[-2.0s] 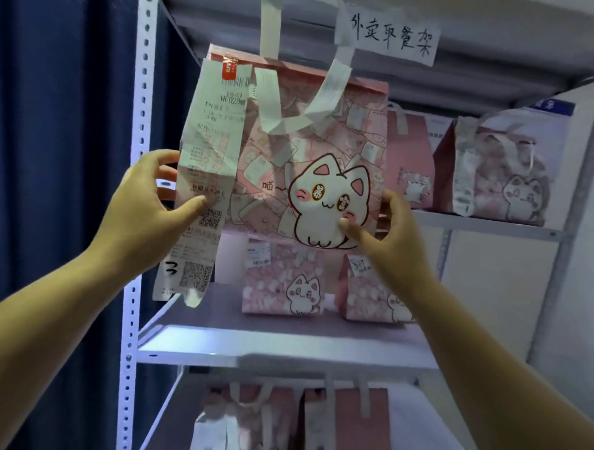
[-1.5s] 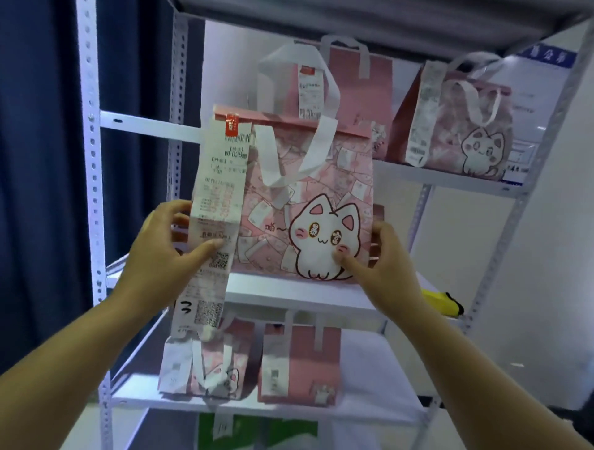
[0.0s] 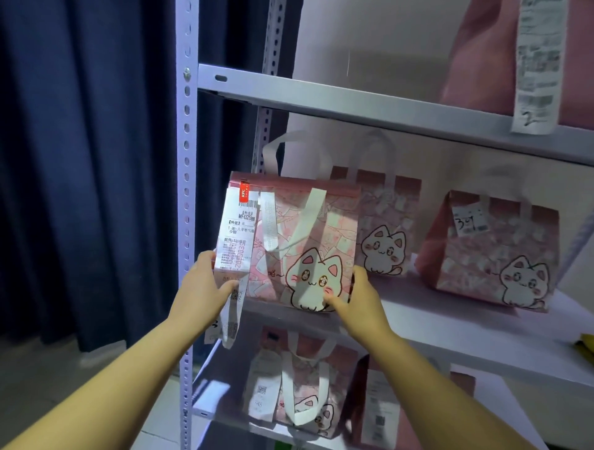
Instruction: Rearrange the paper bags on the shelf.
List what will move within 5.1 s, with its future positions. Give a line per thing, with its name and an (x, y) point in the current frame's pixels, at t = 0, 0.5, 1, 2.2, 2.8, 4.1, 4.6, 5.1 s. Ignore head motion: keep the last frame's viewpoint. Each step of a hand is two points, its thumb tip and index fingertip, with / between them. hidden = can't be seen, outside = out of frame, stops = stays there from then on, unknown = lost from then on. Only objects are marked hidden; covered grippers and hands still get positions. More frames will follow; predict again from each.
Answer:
pink cat bag with receipt marked 1: outside outside outside outside outside outside outside (321, 8)
left hand: (237, 278)/(224, 256) (242, 270)/(230, 253) (419, 218)/(396, 185) outside outside outside (249, 26)/outside (240, 31)/outside
right hand: (323, 293)/(339, 271) (344, 276)/(362, 254) (494, 218)/(501, 206) outside unknown

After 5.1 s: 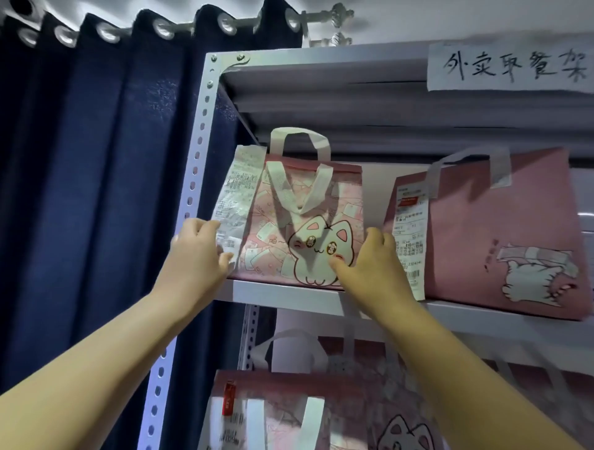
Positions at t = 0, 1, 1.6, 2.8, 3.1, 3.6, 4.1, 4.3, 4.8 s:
pink cat bag with long receipt marked 3: (290, 419) (290, 419) (290, 419) outside outside outside outside outside outside
pink cat bag with receipt marked 1: (297, 223) (287, 234) stops
left hand: (227, 250)/(219, 226) (383, 277)/(370, 245) (382, 276)/(368, 252) outside outside outside unknown
right hand: (332, 253)/(359, 234) (540, 266)/(553, 255) (568, 243)/(584, 226) outside outside outside outside unknown

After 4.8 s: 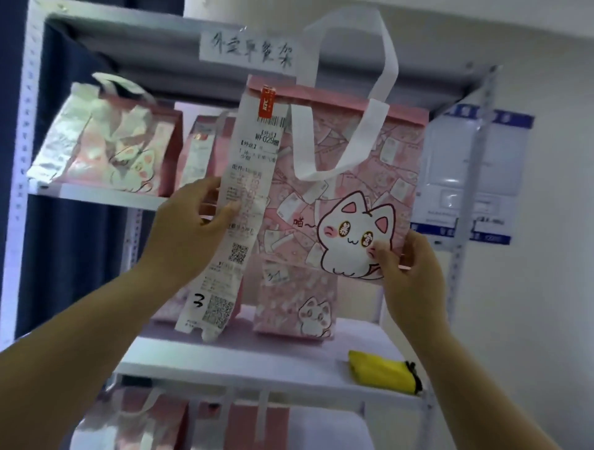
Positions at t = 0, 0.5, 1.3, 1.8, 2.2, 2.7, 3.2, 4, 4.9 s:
pink cat bag with long receipt marked 3: (325, 181) (358, 172) (352, 180) (353, 184) (353, 184) (353, 184) (353, 184) (353, 184) hidden
left hand: (239, 198)/(240, 183) (302, 184)/(296, 174) (310, 195)/(302, 177) (307, 205)/(298, 193) (262, 280)/(254, 271) (160, 322)/(154, 320) (117, 310)/(113, 310) (214, 310)/(212, 308) (157, 299)/(145, 285)
right hand: (377, 242)/(384, 237) (402, 203)/(410, 197) (387, 202)/(400, 201) (393, 211)/(399, 206) (331, 271)/(334, 268) (234, 303)/(235, 305) (191, 315)/(191, 316) (265, 318)/(263, 319) (219, 302)/(241, 289)

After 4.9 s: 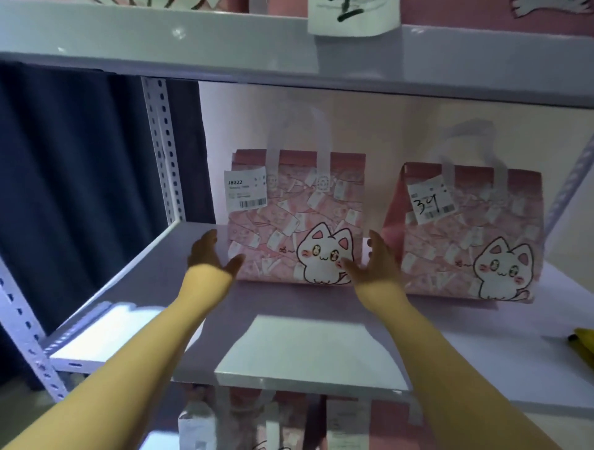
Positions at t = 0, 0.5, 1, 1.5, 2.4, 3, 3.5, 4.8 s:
pink cat bag with label J8022: (297, 218) (301, 227) (331, 287) outside outside outside outside (524, 447)
left hand: (241, 257)/(213, 233) (242, 271)/(232, 252) (239, 368)/(220, 336) outside outside outside outside outside
right hand: (339, 256)/(367, 230) (350, 283)/(359, 263) (416, 384)/(429, 335) outside outside outside outside outside

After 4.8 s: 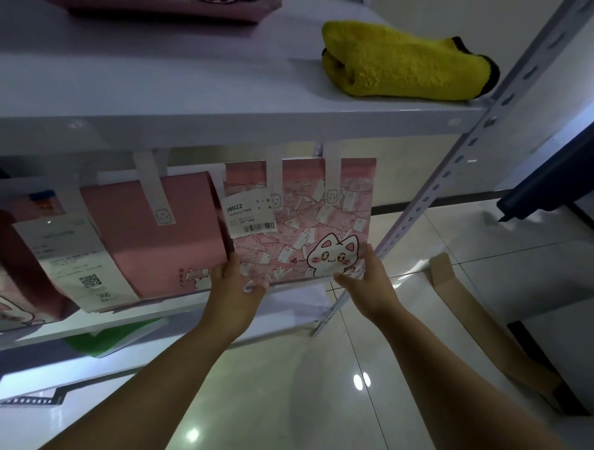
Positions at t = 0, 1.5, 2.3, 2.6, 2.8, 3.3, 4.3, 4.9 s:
pink cat bag with handwritten label 3-9: (172, 9) (172, 9) (172, 9) outside outside outside hidden hidden

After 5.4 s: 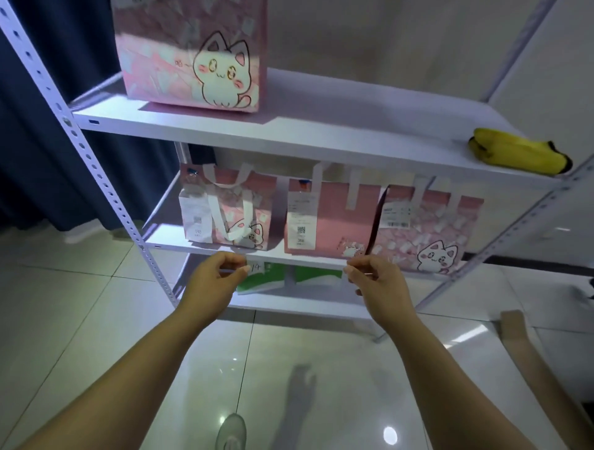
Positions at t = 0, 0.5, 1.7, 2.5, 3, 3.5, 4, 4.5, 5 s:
pink cat bag with blue tape and receipt 046: (227, 209) (227, 209) (225, 207) (199, 262) (294, 142) (371, 53) (396, 56) (434, 58) (441, 53)
left hand: (246, 265)/(245, 262) (212, 286)/(212, 284) (183, 231)/(185, 224) (126, 291)/(126, 283) (195, 188)/(187, 176) (287, 92)/(290, 73) (328, 86)/(332, 67) (367, 86)/(368, 73) (383, 81)/(378, 66)
right hand: (348, 267)/(346, 265) (304, 280)/(302, 279) (259, 244)/(261, 235) (272, 279)/(274, 272) (369, 192)/(379, 183) (429, 107)/(439, 96) (436, 109)/(448, 100) (473, 107)/(475, 100) (494, 112)/(504, 103)

